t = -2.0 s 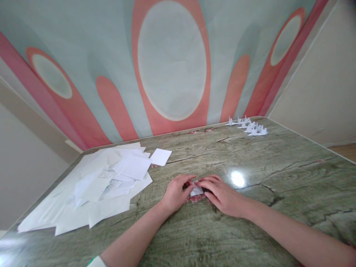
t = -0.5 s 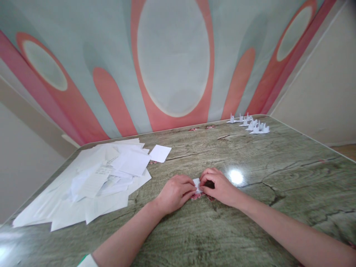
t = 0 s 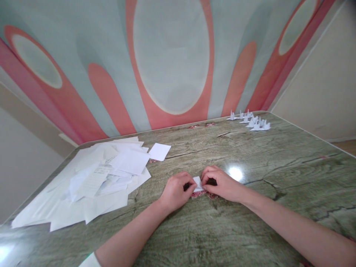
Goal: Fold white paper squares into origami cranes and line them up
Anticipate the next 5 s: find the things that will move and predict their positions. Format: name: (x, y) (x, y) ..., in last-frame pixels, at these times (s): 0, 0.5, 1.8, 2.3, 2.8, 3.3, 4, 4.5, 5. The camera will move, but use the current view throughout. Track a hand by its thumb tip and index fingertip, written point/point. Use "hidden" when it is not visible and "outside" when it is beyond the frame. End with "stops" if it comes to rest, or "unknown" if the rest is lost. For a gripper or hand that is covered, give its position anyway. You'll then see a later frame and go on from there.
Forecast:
left hand: (195, 185)/(197, 188) (194, 185)/(196, 188) (193, 185)/(197, 185) (192, 185)/(198, 184) (192, 185)/(197, 184) (192, 187)/(196, 183) (192, 186)/(196, 183) (197, 195)/(198, 187) (195, 201)/(194, 186)
right hand: (204, 187)/(204, 188) (203, 186)/(203, 187) (205, 186)/(205, 187) (205, 186)/(201, 181) (206, 194)/(197, 188) (209, 195)/(198, 187) (208, 195)/(198, 187) (206, 193)/(198, 188) (208, 194)/(201, 190)

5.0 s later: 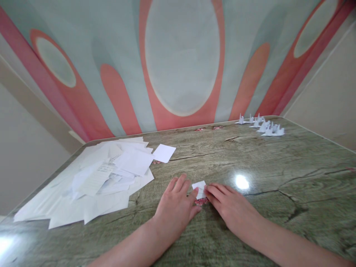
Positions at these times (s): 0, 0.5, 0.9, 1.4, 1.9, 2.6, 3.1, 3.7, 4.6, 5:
partly folded white origami paper: (199, 189) (202, 189) (202, 190) (201, 190) (199, 190) (206, 184) (211, 182) (211, 185) (208, 180) (207, 181)
left hand: (201, 208)/(200, 192) (208, 210)/(208, 189) (211, 214)/(206, 186) (202, 200)/(204, 186) (203, 198)/(198, 184) (211, 192)/(209, 184) (202, 182)/(207, 182) (212, 186)/(210, 186) (204, 186)/(204, 187) (202, 186)/(203, 187)
right hand: (215, 202)/(207, 196) (218, 203)/(208, 195) (218, 204)/(209, 196) (217, 203)/(210, 199) (215, 198)/(205, 196) (216, 185)/(215, 189) (222, 181)/(217, 184) (217, 186)/(213, 186) (217, 185)/(214, 188) (214, 190)/(211, 191)

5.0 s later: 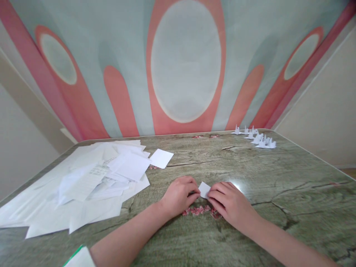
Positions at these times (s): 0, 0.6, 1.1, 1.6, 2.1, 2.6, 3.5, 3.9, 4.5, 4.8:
left hand: (200, 195)/(200, 196) (200, 194)/(201, 194) (202, 193)/(201, 193) (200, 190)/(199, 192) (198, 189)/(199, 191) (201, 193)/(199, 192) (212, 220)/(209, 197) stops
right hand: (211, 199)/(208, 200) (210, 192)/(210, 197) (211, 191)/(211, 196) (212, 191)/(211, 195) (212, 191)/(212, 195) (212, 191)/(212, 195) (213, 191)/(214, 194) (213, 191)/(212, 190) (218, 198)/(208, 194) (216, 202)/(210, 196)

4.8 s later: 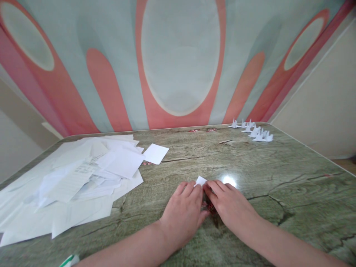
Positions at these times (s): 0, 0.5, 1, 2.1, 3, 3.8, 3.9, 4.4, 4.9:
partly folded white origami paper: (201, 182) (201, 183) (201, 183) (201, 183) (202, 192) (199, 189) stops
left hand: (210, 214)/(205, 191) (209, 211)/(204, 192) (206, 206)/(203, 190) (202, 204)/(196, 191) (199, 194)/(198, 190) (196, 193)/(200, 191) (199, 195)/(201, 193) (199, 197)/(204, 193) (200, 197)/(200, 200)
right hand: (213, 198)/(206, 192) (216, 195)/(209, 191) (215, 194)/(209, 190) (215, 193)/(208, 190) (210, 185)/(204, 182) (208, 194)/(202, 194) (207, 194)/(200, 192) (207, 189)/(201, 190) (202, 195)/(200, 196)

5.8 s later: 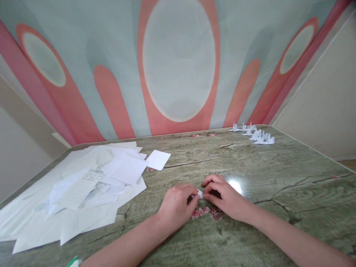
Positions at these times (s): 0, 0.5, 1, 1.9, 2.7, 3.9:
left hand: (197, 196)/(200, 200) (196, 194)/(198, 198) (196, 195)/(198, 198) (198, 210)/(198, 204) stops
right hand: (206, 195)/(206, 198) (207, 194)/(207, 198) (208, 194)/(206, 196) (208, 192)/(206, 191) (211, 206)/(203, 197) (210, 204)/(202, 197)

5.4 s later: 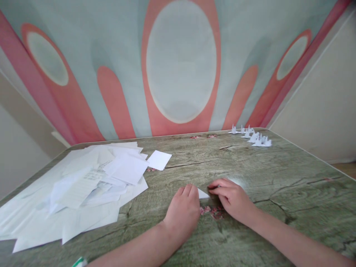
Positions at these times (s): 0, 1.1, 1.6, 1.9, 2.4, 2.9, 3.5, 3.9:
partly folded white origami paper: (202, 194) (197, 174) (202, 178) (202, 180) (202, 177) stops
left hand: (196, 204)/(198, 195) (198, 177)/(196, 168) (200, 180)/(199, 164) (201, 181)/(203, 167) (201, 180)/(207, 169) (200, 178)/(206, 172) stops
right hand: (217, 191)/(207, 194) (199, 175)/(202, 176) (202, 169)/(202, 174) (201, 173)/(203, 174) (203, 177)/(202, 178) (204, 177)/(203, 177) (207, 179)/(203, 175) (208, 177)/(204, 176)

